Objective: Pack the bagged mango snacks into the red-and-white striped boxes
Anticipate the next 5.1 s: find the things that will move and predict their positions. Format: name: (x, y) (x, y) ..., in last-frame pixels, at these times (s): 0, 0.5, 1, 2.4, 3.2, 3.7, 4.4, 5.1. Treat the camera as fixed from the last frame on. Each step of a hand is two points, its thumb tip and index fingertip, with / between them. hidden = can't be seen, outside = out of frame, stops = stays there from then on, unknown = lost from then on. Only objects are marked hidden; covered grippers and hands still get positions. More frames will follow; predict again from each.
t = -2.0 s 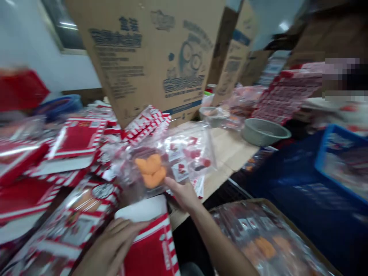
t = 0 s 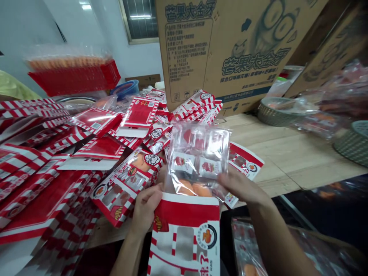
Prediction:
clear bag of mango snacks: hidden (180, 186) hidden (170, 193) hidden hidden hidden hidden
red-and-white striped box: (185, 236) (182, 226) (185, 223) (164, 181) (159, 179) (160, 182) (163, 194) (162, 181)
left hand: (164, 190)/(160, 205) (153, 187)/(152, 201) (163, 190)/(164, 202) (140, 194)/(138, 179) (150, 203)/(158, 198) (147, 208)/(159, 200) (146, 212)/(152, 213) (149, 203)/(156, 198)

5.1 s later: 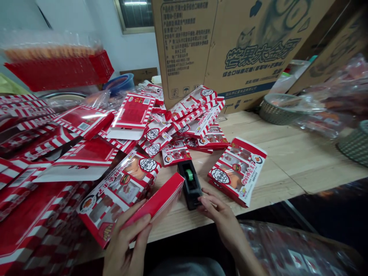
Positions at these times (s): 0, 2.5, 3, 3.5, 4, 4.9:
red-and-white striped box: (156, 204) hidden (285, 183) stops
red-and-white striped box: (237, 169) (237, 169) (251, 168) (161, 190) (161, 205) (153, 224)
left hand: (143, 222)/(151, 219) (132, 201)/(127, 180) (157, 221)/(167, 203) (163, 216)/(139, 193) (127, 219)/(130, 211) (136, 228)/(144, 232)

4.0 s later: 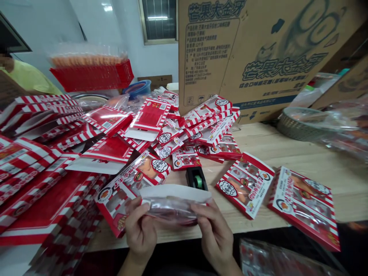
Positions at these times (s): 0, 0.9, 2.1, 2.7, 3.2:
red-and-white striped box: (174, 205) (170, 220) (167, 220) (169, 200) (171, 203)
left hand: (141, 215)/(143, 207) (151, 223)/(159, 227) (153, 226)/(155, 228) (152, 212)/(157, 211) (157, 217)/(162, 215)
right hand: (199, 218)/(191, 210) (181, 227)/(182, 212) (187, 242)/(177, 234) (209, 203)/(204, 206) (213, 214)/(213, 224)

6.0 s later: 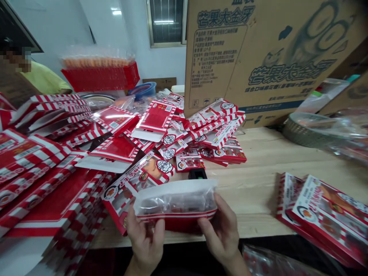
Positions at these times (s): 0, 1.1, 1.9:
red-and-white striped box: (175, 207) (180, 217) (180, 211)
left hand: (157, 214)/(137, 203) (159, 216)/(167, 207) (149, 211)/(148, 213)
right hand: (203, 216)/(212, 198) (192, 221)/(189, 213) (193, 213)/(189, 212)

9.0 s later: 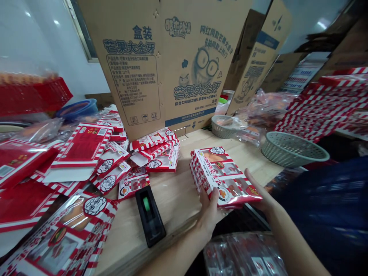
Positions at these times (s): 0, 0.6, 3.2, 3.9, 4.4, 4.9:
stack of filled striped boxes: (223, 178) (215, 162) (204, 151) stops
red-and-white striped box: hidden hidden outside outside outside (126, 275)
clear bag of mango snacks: hidden hidden hidden hidden (168, 172) (174, 179)
right hand: (241, 171)/(228, 175) (223, 174)/(215, 177) unknown

